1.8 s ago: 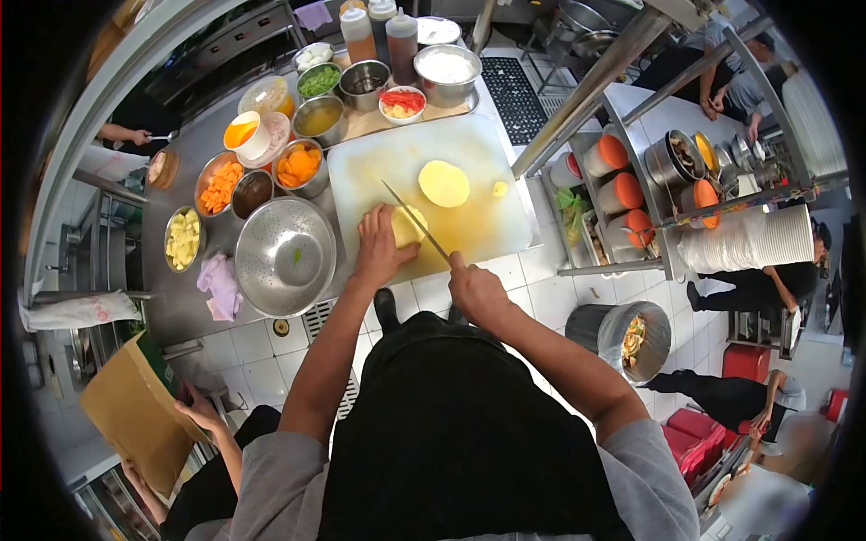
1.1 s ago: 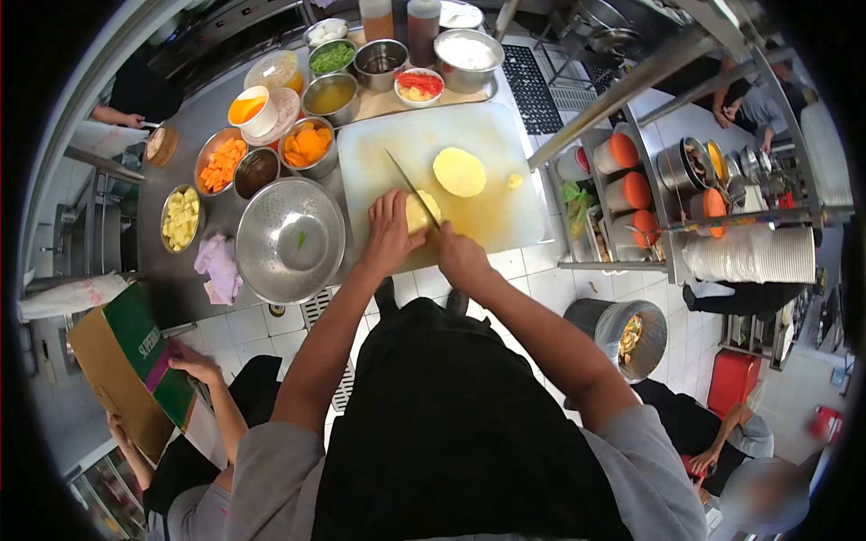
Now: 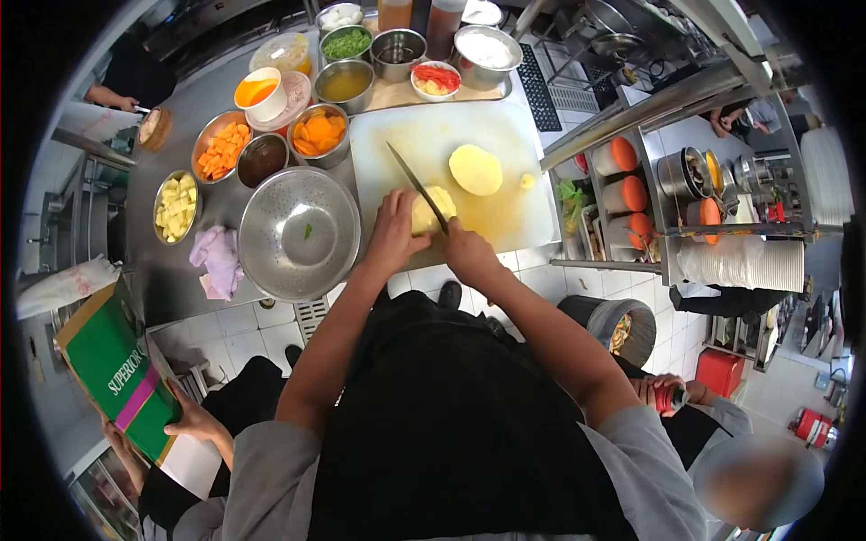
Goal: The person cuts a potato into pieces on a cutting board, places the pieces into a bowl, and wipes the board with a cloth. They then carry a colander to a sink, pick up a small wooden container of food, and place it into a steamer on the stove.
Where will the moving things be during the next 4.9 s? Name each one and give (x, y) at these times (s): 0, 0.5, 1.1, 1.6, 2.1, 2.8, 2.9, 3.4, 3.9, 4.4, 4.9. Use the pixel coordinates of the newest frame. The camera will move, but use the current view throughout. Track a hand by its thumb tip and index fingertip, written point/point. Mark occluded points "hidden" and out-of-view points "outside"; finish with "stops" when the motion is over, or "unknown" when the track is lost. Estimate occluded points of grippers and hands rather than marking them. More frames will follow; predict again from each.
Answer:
chef's knife with orange handle: (433, 207) (430, 217) (431, 206) (419, 218) (430, 205) (514, 257) (498, 266) (451, 262) (445, 260) (440, 257) (428, 256)
left hand: (427, 235)/(417, 194) (419, 241)/(407, 202) (412, 240)/(404, 207) (409, 241)/(400, 212) (414, 244)/(401, 206) (401, 238)/(396, 205) (399, 238)/(394, 212) (397, 229)/(398, 223) (397, 226)/(398, 223) (398, 229)/(399, 225) (392, 236)/(392, 233)
right hand: (452, 240)/(456, 234) (451, 257)/(455, 250) (449, 246)/(457, 236) (441, 259)/(443, 248) (452, 249)/(459, 237) (527, 289)/(535, 290) (509, 294)/(516, 293) (467, 284)/(474, 280) (458, 284)/(468, 278) (454, 282)/(462, 276) (446, 288)/(452, 274)

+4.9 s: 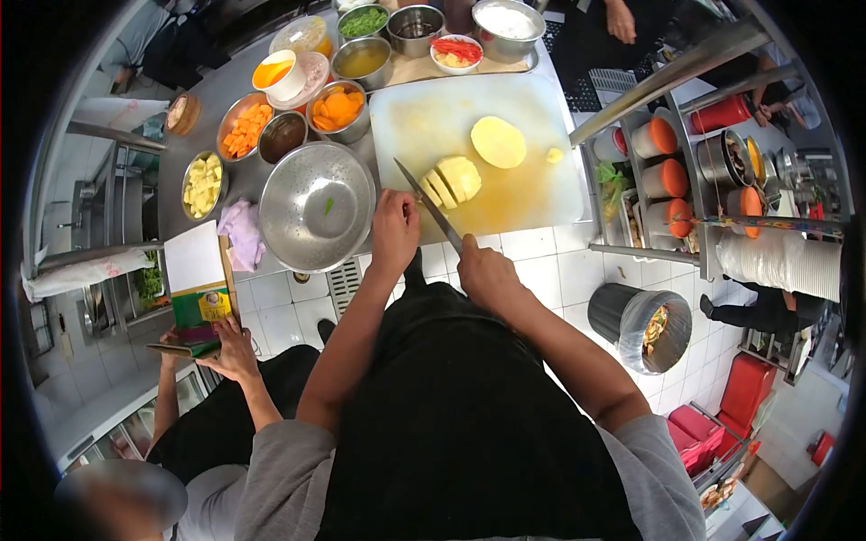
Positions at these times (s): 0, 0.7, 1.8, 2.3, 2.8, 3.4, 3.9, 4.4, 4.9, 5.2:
chef's knife with orange handle: (448, 230) (451, 237) (530, 265) (539, 290) (565, 304) (532, 274) (566, 303) (582, 323) (467, 245) (463, 223)
peeled potato half: (498, 142) (498, 142) (498, 142) (498, 142) (498, 142) (498, 142) (498, 142) (498, 142) (475, 130) (457, 108)
thin potato trimming: hidden (419, 198) (426, 114) (749, 81) hidden hidden hidden hidden hidden hidden
left hand: (411, 209)/(410, 205) (411, 211)/(407, 194) (428, 119)/(430, 119) (736, 78)/(754, 94) (686, 287)/(686, 266) (483, 150)/(503, 134) (549, 157)/(555, 150) (613, 216)/(621, 192) (476, 141)/(478, 109) (445, 117)/(445, 92)
right hand: (465, 263)/(473, 249) (469, 259)/(473, 258) (541, 295)/(547, 306) (539, 326)/(542, 327) (556, 340)/(556, 343) (549, 307)/(554, 307) (569, 343)/(569, 342) (585, 356)/(584, 359) (493, 271)/(495, 262) (486, 243)/(489, 239)

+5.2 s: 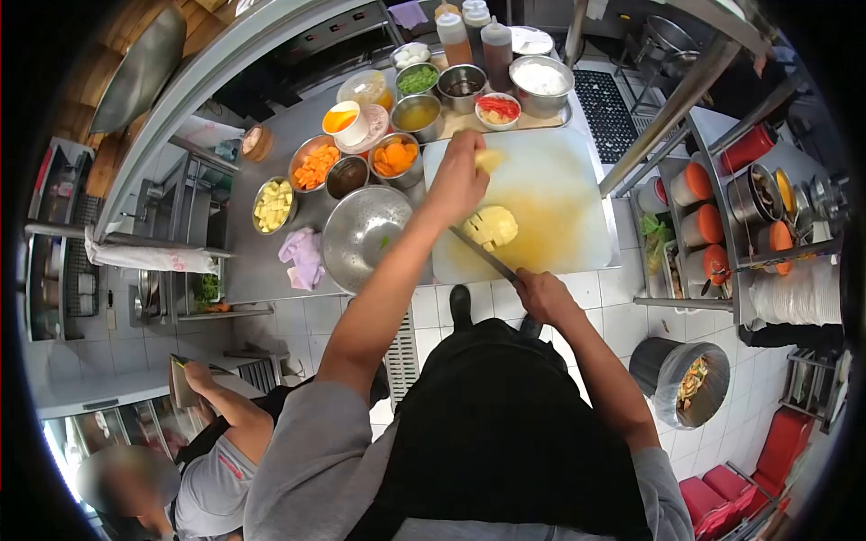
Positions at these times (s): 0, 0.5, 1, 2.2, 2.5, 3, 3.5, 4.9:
chef's knife with orange handle: (498, 265) (511, 251) (507, 233) (483, 241) (477, 234) (474, 242) (478, 229) (502, 223)
peeled potato half: (486, 161) (471, 244) (475, 243) (471, 238) (469, 237) (470, 239) (469, 242) (481, 235)
left hand: (479, 169)/(479, 147) (472, 260)/(476, 239) (471, 259)/(464, 229) (474, 257)/(465, 232) (472, 257)/(466, 231) (464, 260)/(460, 236) (459, 257)/(463, 230) (478, 253)/(465, 218)
right hand: (517, 284)/(521, 281) (528, 265)/(534, 266) (523, 261)/(529, 254) (505, 275)/(510, 262) (499, 266)/(502, 260) (495, 280)/(500, 271) (498, 265)/(505, 255) (520, 258)/(525, 241)

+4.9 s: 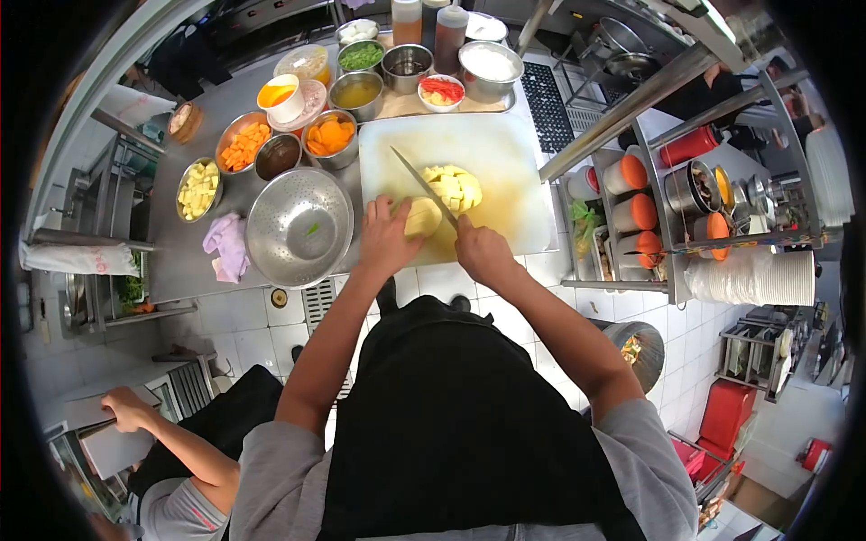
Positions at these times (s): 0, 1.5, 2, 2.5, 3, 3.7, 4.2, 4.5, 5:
chef's knife with orange handle: (441, 206) (428, 209) (424, 225) (418, 221) (413, 218) (456, 190) (502, 166) (511, 175) (511, 175)
left hand: (415, 237)/(402, 200) (403, 242)/(398, 210) (404, 240)/(402, 212) (397, 245)/(391, 215) (395, 245)/(390, 219) (395, 248)/(385, 221) (185, 260)/(195, 253) (348, 297)/(364, 310) (432, 265)/(462, 260)
right hand: (460, 242)/(465, 224) (442, 245)/(451, 234) (443, 263)/(447, 254) (436, 260)/(443, 250) (429, 256)/(435, 246) (469, 233)/(475, 223) (518, 203)/(526, 178) (418, 268)/(412, 234) (398, 252)/(393, 225)

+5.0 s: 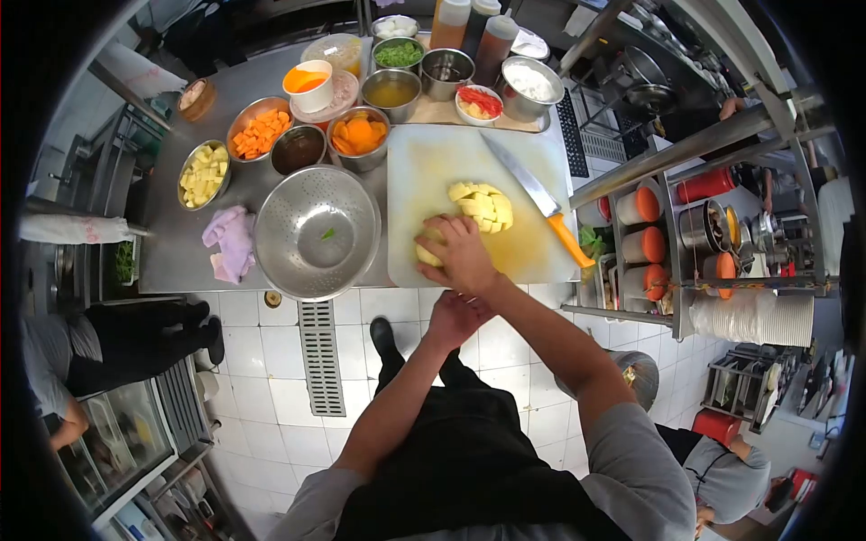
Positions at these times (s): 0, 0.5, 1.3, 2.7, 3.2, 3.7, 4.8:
peeled potato half: (483, 207) (483, 207) (483, 207) (483, 207) (479, 218) (484, 310) (186, 157)
peeled potato half: (436, 245) (453, 325) (187, 161) hidden hidden hidden hidden
left hand: (454, 286)/(485, 283) (446, 304)/(461, 292) (182, 149)/(195, 142) (443, 317)/(474, 328) (502, 283)/(531, 285) (493, 290)/(519, 280) (174, 144)/(191, 137)
right hand: (423, 269)/(420, 241) (447, 342)/(442, 318) (174, 169)/(168, 151) (477, 238)/(488, 194) (475, 238)/(468, 211) (479, 328)/(479, 299) (172, 162)/(171, 146)

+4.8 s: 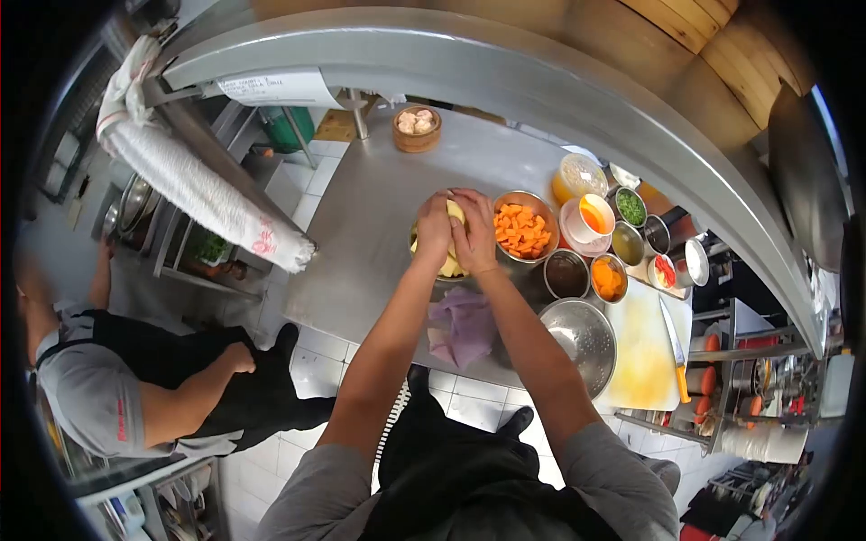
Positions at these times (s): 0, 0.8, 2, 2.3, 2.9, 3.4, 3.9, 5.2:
peeled potato half: (453, 216) (447, 235) hidden hidden hidden hidden hidden hidden
light purple cloth: (461, 326) (461, 326) (574, 343) (521, 383) (637, 347) (482, 319) (235, 378) (178, 283)
steel colander: (572, 349) (572, 349) (638, 450) (626, 457) (629, 492) (616, 436) (381, 358) (136, 83)
left hand: (438, 190)/(456, 192) (434, 210)/(443, 201) (578, 376)/(596, 353) (513, 392)/(535, 396) (646, 363)/(650, 356) (474, 338)/(494, 325) (231, 370)/(233, 367) (162, 262)/(173, 266)
right hand: (449, 219)/(451, 197) (441, 241)/(447, 206) (648, 472)/(654, 461) (635, 478)/(639, 471) (625, 518)/(632, 512) (632, 457)/(636, 446) (433, 365)/(431, 348) (146, 78)/(147, 69)

